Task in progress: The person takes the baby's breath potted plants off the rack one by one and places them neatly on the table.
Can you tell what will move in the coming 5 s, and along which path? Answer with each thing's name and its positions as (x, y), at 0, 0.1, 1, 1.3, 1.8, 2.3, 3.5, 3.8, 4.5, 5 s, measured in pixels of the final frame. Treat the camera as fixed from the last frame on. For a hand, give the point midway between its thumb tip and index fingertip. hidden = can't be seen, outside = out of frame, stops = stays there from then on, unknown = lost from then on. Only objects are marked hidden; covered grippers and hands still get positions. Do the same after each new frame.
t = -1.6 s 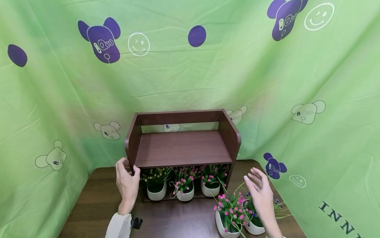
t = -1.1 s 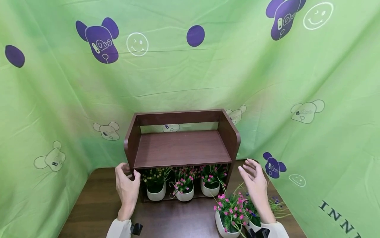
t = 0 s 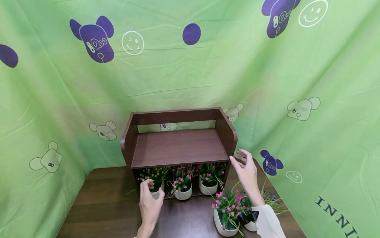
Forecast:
left hand: (167, 185) (171, 186) (196, 193) (203, 194) (212, 194) (215, 190) (217, 184) stops

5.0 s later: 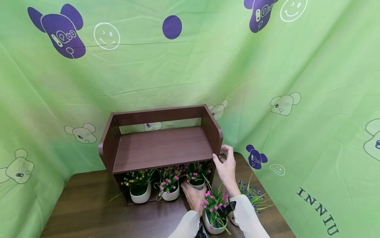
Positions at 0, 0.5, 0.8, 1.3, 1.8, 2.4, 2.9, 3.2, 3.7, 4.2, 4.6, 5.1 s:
pink-flowered plant in white pot: (197, 177) (197, 177) (196, 178) (194, 184) (191, 196) (189, 209) (192, 216) stops
left hand: (205, 182) (205, 183) (204, 183) (202, 190) (200, 203) (200, 217) (203, 224) (202, 224) (202, 222) (200, 220) (195, 221) (186, 222)

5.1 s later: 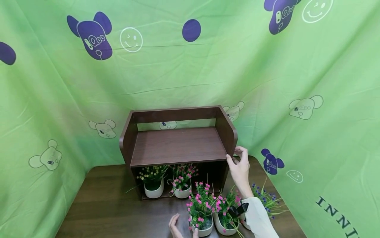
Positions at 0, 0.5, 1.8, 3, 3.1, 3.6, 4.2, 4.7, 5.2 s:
pink-flowered plant in white pot: (182, 182) (182, 182) (182, 182) (182, 181) (182, 181) (182, 180) (181, 183) (177, 188) (175, 196)
left hand: (197, 220) (186, 217) (185, 191) (191, 187) (191, 187) (192, 187) (191, 189) (188, 194) (186, 200)

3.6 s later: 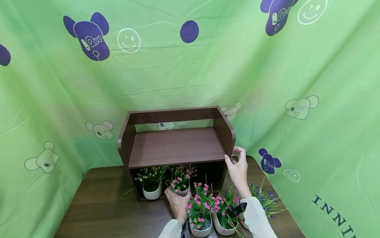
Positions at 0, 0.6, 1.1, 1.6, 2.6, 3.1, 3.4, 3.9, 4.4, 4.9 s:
pink-flowered plant in white pot: (180, 181) (179, 183) (176, 189) (174, 197) (173, 215) stops
left hand: (191, 188) (190, 189) (187, 194) (185, 201) (184, 219) (182, 220) (182, 222) stops

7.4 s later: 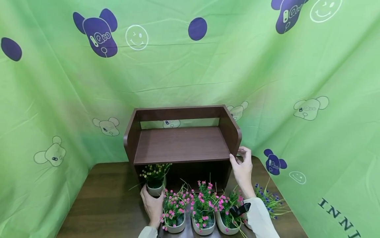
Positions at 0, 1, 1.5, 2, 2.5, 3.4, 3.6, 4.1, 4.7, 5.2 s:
yellow-flowered plant in white pot: (155, 180) (155, 180) (156, 180) (154, 184) (151, 192) (141, 210) (139, 211) stops
left hand: (165, 186) (165, 185) (165, 185) (164, 189) (161, 198) (151, 216) (148, 218) (149, 220) (150, 221) (143, 220)

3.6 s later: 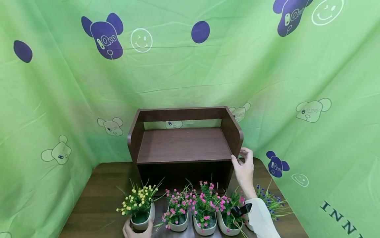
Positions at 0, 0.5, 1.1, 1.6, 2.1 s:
left hand: (150, 217) (151, 219) (152, 220) (145, 219) (131, 216)

